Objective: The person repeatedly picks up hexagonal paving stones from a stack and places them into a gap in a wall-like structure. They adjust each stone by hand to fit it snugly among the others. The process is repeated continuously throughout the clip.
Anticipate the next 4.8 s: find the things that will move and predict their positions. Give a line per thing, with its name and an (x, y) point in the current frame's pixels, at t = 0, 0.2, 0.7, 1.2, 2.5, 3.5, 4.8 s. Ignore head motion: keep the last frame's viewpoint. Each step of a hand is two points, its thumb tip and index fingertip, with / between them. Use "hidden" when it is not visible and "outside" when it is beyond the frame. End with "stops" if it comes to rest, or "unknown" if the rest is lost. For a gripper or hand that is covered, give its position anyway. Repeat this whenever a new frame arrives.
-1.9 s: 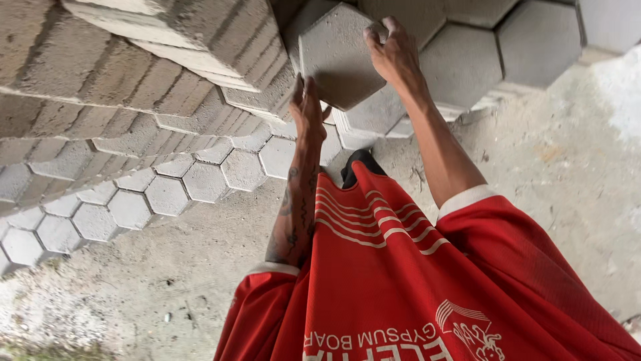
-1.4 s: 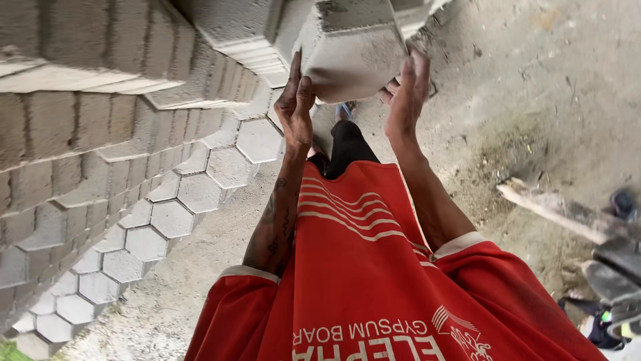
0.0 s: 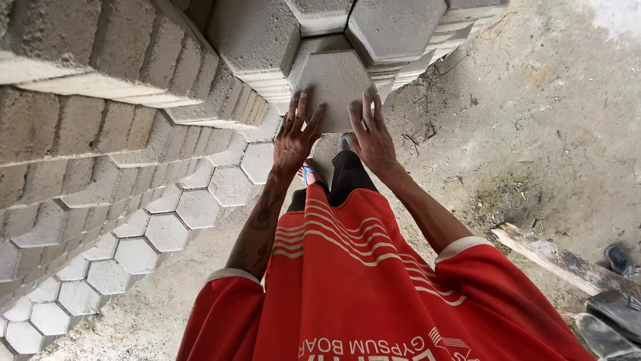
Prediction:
hexagonal concrete paving stone: (333, 88) (332, 84) (327, 53) (329, 64) (331, 69) (333, 58) (286, 93)
left hand: (323, 131)/(323, 106) (323, 129)/(323, 104) (319, 100)/(318, 72) (323, 108)/(319, 82) (314, 118)/(316, 92) (319, 106)/(302, 87) outside
right hand: (347, 132)/(349, 105) (344, 125)/(348, 101) (340, 102)/(342, 73) (346, 107)/(347, 77) (348, 114)/(348, 86) (350, 105)/(347, 79) outside

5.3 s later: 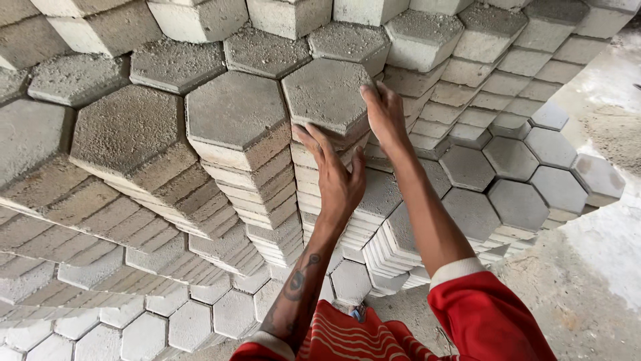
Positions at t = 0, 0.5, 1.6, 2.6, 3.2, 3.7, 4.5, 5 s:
hexagonal concrete paving stone: (327, 93) (353, 108) (372, 120) (389, 191) (366, 311) (348, 296) (350, 269) (351, 268)
left hand: (358, 148)/(309, 120) (353, 145)/(310, 135) (360, 134)/(321, 133) (353, 215)/(335, 188) (347, 311)/(340, 297) (333, 297)/(327, 288) (338, 274)/(328, 268) (341, 280)/(348, 270)
right hand: (363, 87)/(361, 102) (394, 123)/(404, 117) (399, 108)/(403, 92) (427, 204)/(428, 191) (386, 324)/(392, 327) (360, 302)/(366, 301) (359, 281)/(365, 281) (352, 292)/(351, 275)

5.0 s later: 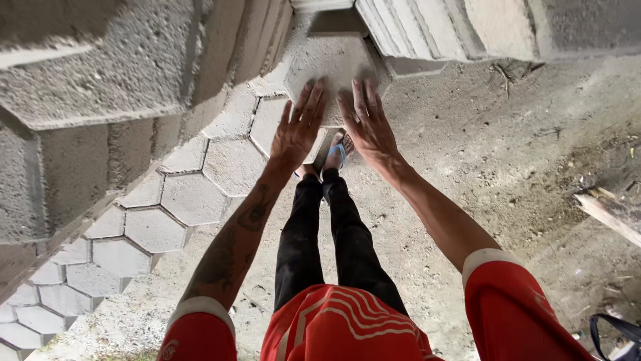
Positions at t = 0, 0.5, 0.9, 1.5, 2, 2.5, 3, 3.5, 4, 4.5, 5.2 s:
hexagonal concrete paving stone: (333, 76) (327, 57) (327, 56) (326, 44) stops
left hand: (318, 117)/(326, 95) (303, 99)/(326, 76) (318, 106)/(326, 79) (319, 184)/(323, 153) (255, 321)/(251, 287) unknown
right hand: (349, 119)/(337, 97) (353, 97)/(336, 76) (358, 103)/(334, 81) (352, 158)/(359, 124) (327, 303)/(331, 259) unknown

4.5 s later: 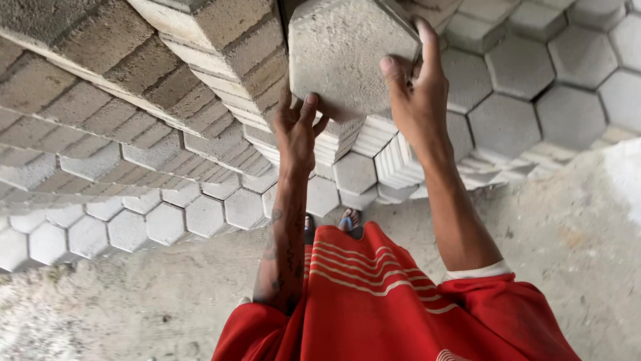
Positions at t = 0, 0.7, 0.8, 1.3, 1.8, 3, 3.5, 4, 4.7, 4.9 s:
hexagonal concrete paving stone: (351, 55) (357, 213) (349, 223) (353, 190) (355, 182) (359, 171) stops
left hand: (312, 96)/(294, 72) (338, 198)/(333, 186) (335, 207)/(330, 197) (343, 178)/(338, 173) (347, 194)/(350, 176) (347, 187)/(359, 165) (345, 184)/(356, 167) (320, 220)/(322, 201) (311, 88)/(297, 66) (342, 80)/(308, 59)
right hand: (387, 59)/(414, 20) (375, 210)/(389, 209) (369, 215)/(380, 217) (370, 184)/(377, 183) (354, 196)/(364, 178) (357, 193)/(363, 169) (359, 190)/(365, 172) (350, 217)/(359, 207) (380, 71)/(382, 64) (369, 17)/(382, 13)

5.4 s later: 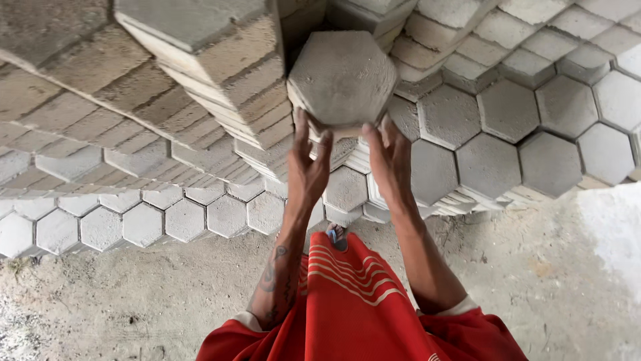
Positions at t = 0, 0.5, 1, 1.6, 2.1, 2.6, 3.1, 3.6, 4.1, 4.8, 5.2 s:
hexagonal concrete paving stone: (342, 79) (345, 83) (352, 90) (352, 112) (357, 202) (342, 249) (351, 200) (353, 195) (354, 190) stops
left hand: (333, 132)/(303, 108) (344, 141)/(308, 121) (339, 128)/(295, 109) (327, 147)/(289, 112) (323, 211)/(316, 186) (328, 248)/(317, 238) (337, 202)/(330, 189) (336, 217)/(346, 197) (340, 203)/(350, 192) (342, 202)/(355, 186) (325, 236)/(327, 211)
right hand: (359, 115)/(371, 107) (384, 68)/(375, 78) (381, 72)/(396, 49) (383, 106)/(406, 85) (377, 215)/(397, 204) (350, 252)/(361, 255) (358, 208)/(370, 204) (343, 215)/(359, 198) (348, 219)/(350, 194) (352, 214)/(354, 188) (339, 224)/(354, 209)

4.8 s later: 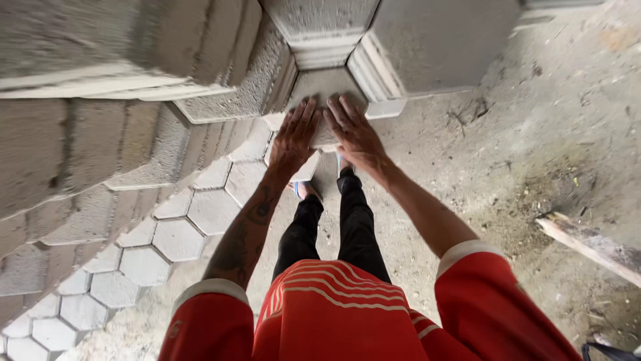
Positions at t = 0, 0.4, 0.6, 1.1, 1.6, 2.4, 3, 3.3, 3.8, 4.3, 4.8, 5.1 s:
hexagonal concrete paving stone: hidden outside outside outside outside (120, 5) (138, 8) (181, 45) (350, 194) (362, 217) (337, 133) (335, 126)
left hand: (319, 140)/(321, 110) (320, 205)/(302, 173) (311, 207)/(288, 178) (119, 184)/(148, 126) (35, 180)/(12, 105) (4, 234)/outside (66, 222)/(2, 175) (104, 231)/(51, 178) (309, 255)/(286, 218) (343, 224)/(332, 209) (313, 147)/(297, 130) (323, 152)/(292, 129)
right hand: (342, 145)/(323, 112) (330, 178)/(340, 144) (318, 185)/(333, 152) unknown

